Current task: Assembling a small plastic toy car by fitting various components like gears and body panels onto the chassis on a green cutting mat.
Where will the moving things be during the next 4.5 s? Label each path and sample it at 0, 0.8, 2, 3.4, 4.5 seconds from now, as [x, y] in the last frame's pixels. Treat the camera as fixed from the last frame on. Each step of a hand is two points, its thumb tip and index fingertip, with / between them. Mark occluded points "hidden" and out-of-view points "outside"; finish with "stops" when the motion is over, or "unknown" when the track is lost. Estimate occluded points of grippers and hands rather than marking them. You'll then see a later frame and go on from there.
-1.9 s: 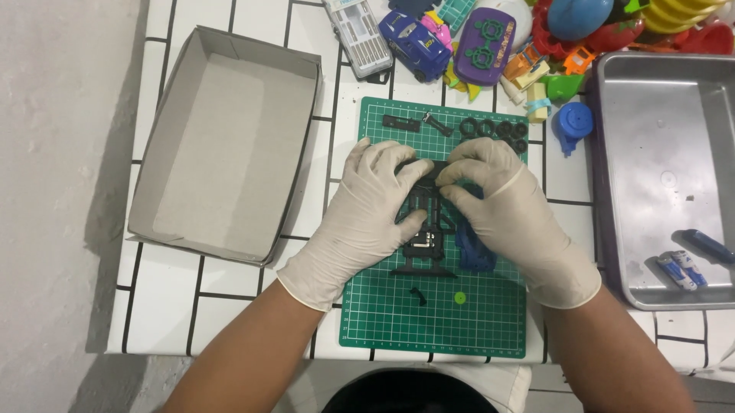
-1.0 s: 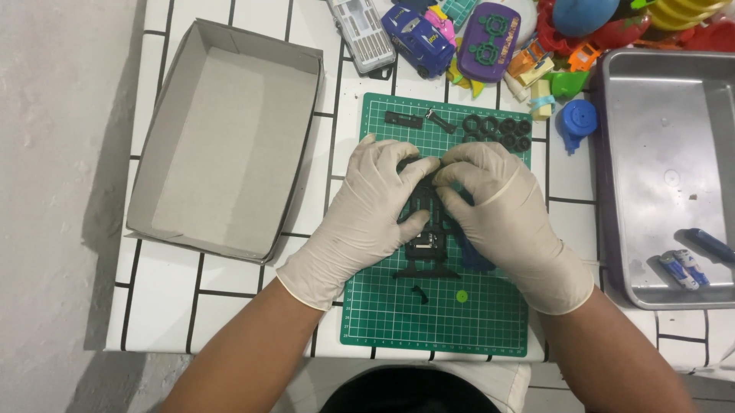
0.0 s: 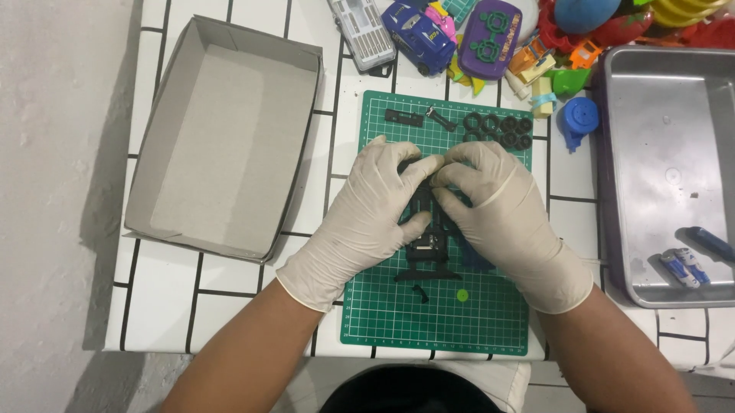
flat black plastic cover piece: [403, 117] [403, 117] [403, 117] [416, 127] [450, 172]
left hand: [427, 217]/[440, 157] [425, 215]/[438, 156] [426, 216]/[438, 154] [398, 120]/[396, 117] [434, 169]/[442, 149]
right hand: [441, 190]/[443, 187] [438, 202]/[435, 180] [434, 199]/[437, 186] [486, 149]/[487, 141] [453, 175]/[462, 155]

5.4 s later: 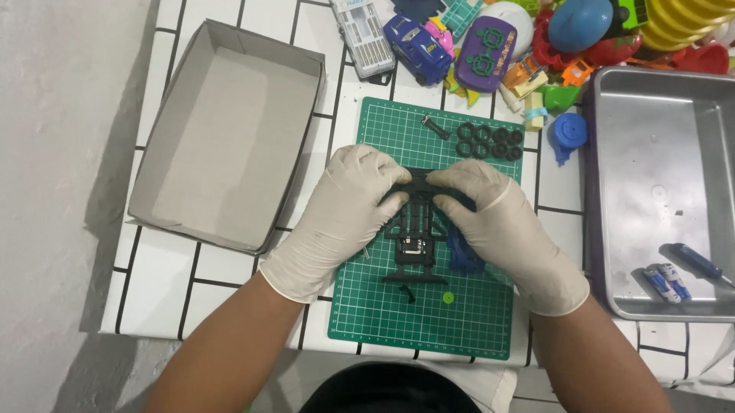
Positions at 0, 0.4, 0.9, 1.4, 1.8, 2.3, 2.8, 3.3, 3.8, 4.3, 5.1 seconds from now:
black toy car chassis: [417, 227] [416, 227] [416, 227] [414, 227] [412, 226] [417, 211] [425, 196] [432, 193] [435, 195] [435, 199] [429, 199]
flat black plastic cover piece: [419, 178] [417, 179] [416, 178] [415, 178] [413, 179] [424, 164] [435, 161] [440, 175] [444, 183] [442, 185] [437, 174]
left hand: [406, 197]/[401, 186] [404, 195]/[400, 186] [403, 193]/[403, 186] [403, 191]/[405, 185] [403, 190]/[403, 189] [414, 177]/[413, 167] [417, 173]/[393, 146] [418, 180]/[392, 151] [432, 191]/[403, 158] [427, 190]/[402, 157] [423, 182]/[419, 171]
right hand: [438, 198]/[429, 179] [436, 197]/[429, 180] [432, 193]/[425, 179] [431, 192]/[426, 183] [432, 192]/[424, 185] [444, 182]/[438, 167] [448, 179]/[466, 169] [457, 184]/[489, 180] [462, 187]/[496, 183] [457, 189]/[495, 202] [448, 189]/[459, 182]

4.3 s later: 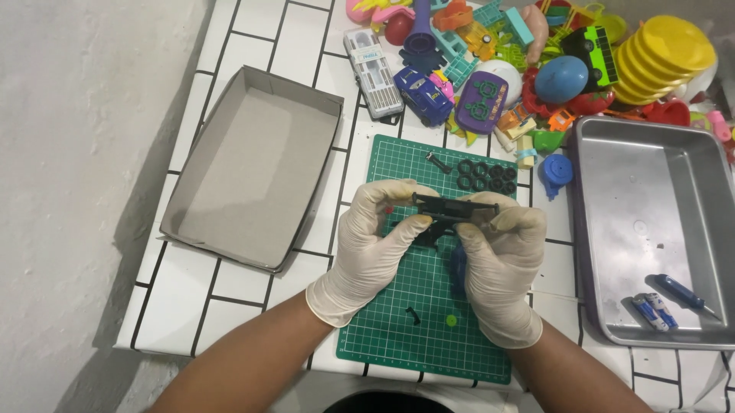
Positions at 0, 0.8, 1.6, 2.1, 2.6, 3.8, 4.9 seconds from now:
black toy car chassis: [442, 224] [437, 224] [426, 228] [422, 233] [424, 238] [425, 244] [426, 247]
flat black plastic cover piece: [449, 212] [443, 203] [434, 191] [431, 191] [432, 199] stops
left hand: [435, 216]/[415, 188] [431, 210]/[428, 200] [427, 200]/[421, 193] [424, 197]/[424, 192] [425, 202]/[425, 201] [433, 206]/[427, 203] [435, 208]/[427, 205]
right hand: [460, 217]/[494, 228] [452, 217]/[462, 211] [438, 218]/[483, 153] [431, 224]/[448, 174] [427, 226]/[439, 181] [443, 219]/[439, 189] [438, 221]/[437, 191]

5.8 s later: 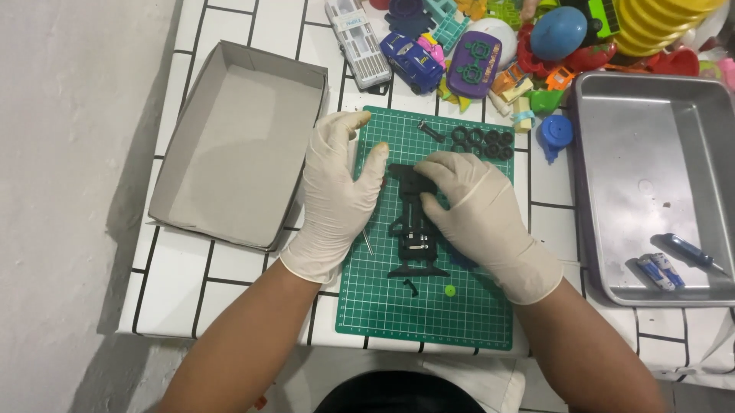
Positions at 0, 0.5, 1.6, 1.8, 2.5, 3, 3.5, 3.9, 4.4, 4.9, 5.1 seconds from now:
small blue and silver motor: hidden hidden hidden [487, 182] [441, 189] [446, 203] [446, 205] [419, 239] [417, 243] stops
left hand: [382, 143]/[366, 113] [401, 155]/[394, 125] [409, 165]/[407, 158] [410, 167]/[407, 158] [438, 198]/[436, 176] [439, 205]/[453, 186] [422, 202]/[439, 167] [414, 210]/[423, 188] [414, 209]/[421, 187] [406, 215]/[423, 185] [406, 214]/[422, 185]
right hand: [425, 194]/[421, 167] [467, 173]/[466, 149] [490, 184]/[493, 171] [487, 184]/[493, 164] [442, 203]/[442, 183] [450, 216]/[442, 198] [445, 219]/[441, 193] [419, 249]/[415, 228] [418, 250]/[417, 237] stops

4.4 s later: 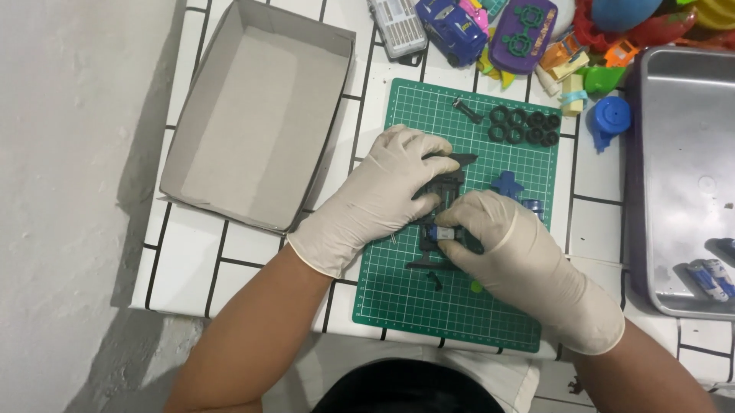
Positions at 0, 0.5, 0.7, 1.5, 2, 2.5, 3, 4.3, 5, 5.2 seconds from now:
black toy car chassis: [441, 211] [437, 213] [436, 215] [440, 212] [446, 214] [447, 212] [446, 210] [451, 224] stops
left hand: [442, 196]/[451, 172] [432, 202]/[454, 170] [432, 201]/[453, 170] [437, 200]/[455, 168] [440, 200]/[460, 169] [442, 196]/[464, 169] [448, 195]/[458, 169] [420, 151]/[430, 129] [393, 216]/[384, 170] [397, 218]/[388, 170]
right hand: [444, 242]/[443, 227] [446, 236]/[444, 225] [441, 238]/[446, 229] [444, 235]/[446, 227] [488, 221]/[469, 200] [467, 233]/[453, 213] [467, 237]/[444, 218] [570, 164]/[663, 121] [565, 164]/[637, 119] [571, 167]/[639, 121]

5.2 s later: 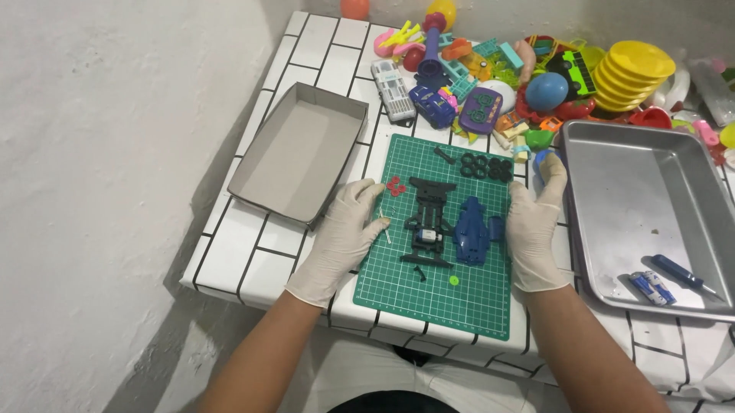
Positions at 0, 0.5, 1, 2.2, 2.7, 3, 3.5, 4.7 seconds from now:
black rubber tire: [466, 171] [466, 171] [466, 171] [466, 171] [466, 171] [466, 171] [466, 171] [471, 147]
left hand: [392, 220]/[386, 185] [389, 219]/[387, 190] [385, 220]/[381, 193] [381, 218]/[376, 205] [379, 235]/[373, 230] [471, 185]/[459, 183] [466, 180]/[464, 170] [473, 148]/[487, 133]
right hand: [514, 185]/[552, 153] [515, 184]/[548, 152] [514, 187]/[543, 156] [512, 186]/[534, 154] [507, 185]/[525, 155] [465, 198]/[470, 181] [496, 192]/[496, 189] [500, 181]/[502, 159]

